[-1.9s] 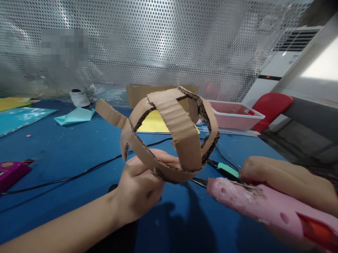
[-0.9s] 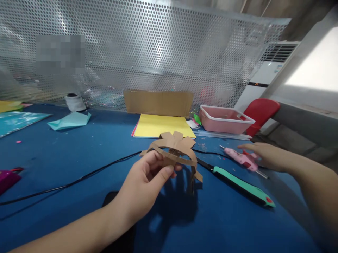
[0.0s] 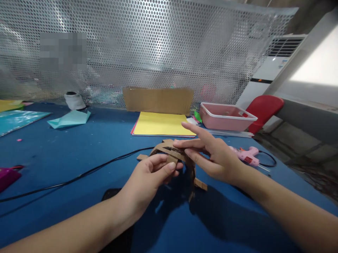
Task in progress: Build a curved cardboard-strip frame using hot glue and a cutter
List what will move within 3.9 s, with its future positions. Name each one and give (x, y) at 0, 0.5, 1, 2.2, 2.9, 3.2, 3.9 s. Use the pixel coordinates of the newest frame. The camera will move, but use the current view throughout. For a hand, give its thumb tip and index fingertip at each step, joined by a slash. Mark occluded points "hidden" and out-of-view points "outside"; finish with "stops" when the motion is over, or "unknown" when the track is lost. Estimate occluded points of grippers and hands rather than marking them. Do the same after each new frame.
curved cardboard-strip frame: (172, 153) (171, 154) (169, 154) (169, 161) stops
left hand: (184, 164)/(180, 160) (178, 165)/(177, 162) (177, 168)/(177, 163) (175, 161)/(178, 163) stops
right hand: (189, 151)/(181, 123) (181, 154)/(182, 130) (177, 157)/(180, 137) (177, 161)/(182, 140) (179, 162)/(183, 140) (179, 162)/(182, 141) (183, 163)/(181, 140)

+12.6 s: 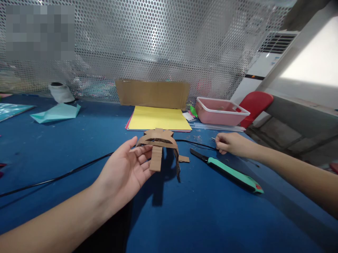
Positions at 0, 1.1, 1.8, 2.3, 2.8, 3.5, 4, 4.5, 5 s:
curved cardboard-strip frame: (161, 145) (156, 143) (160, 143) (168, 106) (182, 127) (161, 110) (158, 127) (159, 127) (162, 127)
left hand: (140, 141)/(154, 142) (153, 150)/(158, 148) (156, 148)/(157, 148) (157, 121)/(167, 120) (172, 135)/(179, 134) (154, 111)/(153, 106) (152, 136)/(155, 136) (130, 140)/(142, 141) (154, 143)/(159, 144)
right hand: (218, 145)/(220, 147) (211, 96)/(213, 93) (196, 128)/(191, 123) (233, 180)/(226, 166) unknown

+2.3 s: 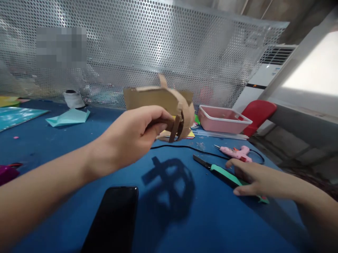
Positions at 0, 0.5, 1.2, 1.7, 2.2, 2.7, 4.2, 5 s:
curved cardboard-strip frame: (175, 115) (188, 133) (167, 117) (164, 132) (164, 133) (167, 133) (172, 140) (168, 145)
left hand: (166, 127)/(174, 126) (178, 140)/(185, 139) (161, 118)/(160, 114) (159, 141)/(161, 141) (137, 144)/(148, 145) (160, 147)/(165, 149) (161, 164)/(168, 160) (167, 163)/(168, 163)

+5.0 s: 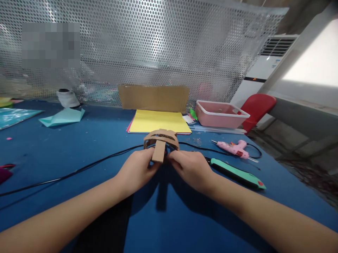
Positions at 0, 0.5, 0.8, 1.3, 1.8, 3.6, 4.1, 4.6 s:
curved cardboard-strip frame: (161, 142) (153, 134) (161, 143) (164, 138) (168, 136) (162, 141) stops
pink hot glue gun: (234, 149) (234, 149) (234, 149) (234, 149) (234, 149) (206, 175) hidden hidden
left hand: (160, 160)/(161, 160) (154, 152)/(151, 146) (161, 161)/(154, 155) (157, 163)/(162, 156) (149, 153)/(160, 149) (158, 163)/(160, 159) stops
right hand: (172, 159)/(169, 163) (212, 133)/(208, 131) (180, 163)/(176, 159) (184, 159)/(178, 154) (222, 131)/(219, 130) (203, 172)/(199, 167) unknown

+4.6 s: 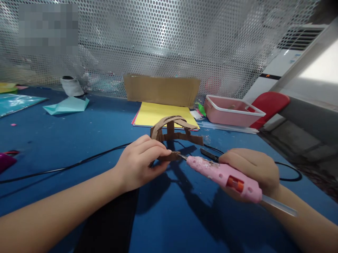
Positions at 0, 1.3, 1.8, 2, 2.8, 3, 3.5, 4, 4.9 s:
curved cardboard-strip frame: (172, 134) (171, 132) (169, 130) (169, 129) (173, 128) (173, 129) (175, 133) (175, 139) (171, 142)
pink hot glue gun: hidden (227, 180) (221, 170) (249, 144) (244, 150) stops
left hand: (168, 159)/(170, 156) (168, 159)/(169, 155) (167, 157)/(167, 152) (166, 155)/(167, 150) (167, 155)/(169, 151) (166, 155)/(170, 152) (168, 157)/(170, 154) (162, 157)/(166, 159) (156, 158)/(160, 161)

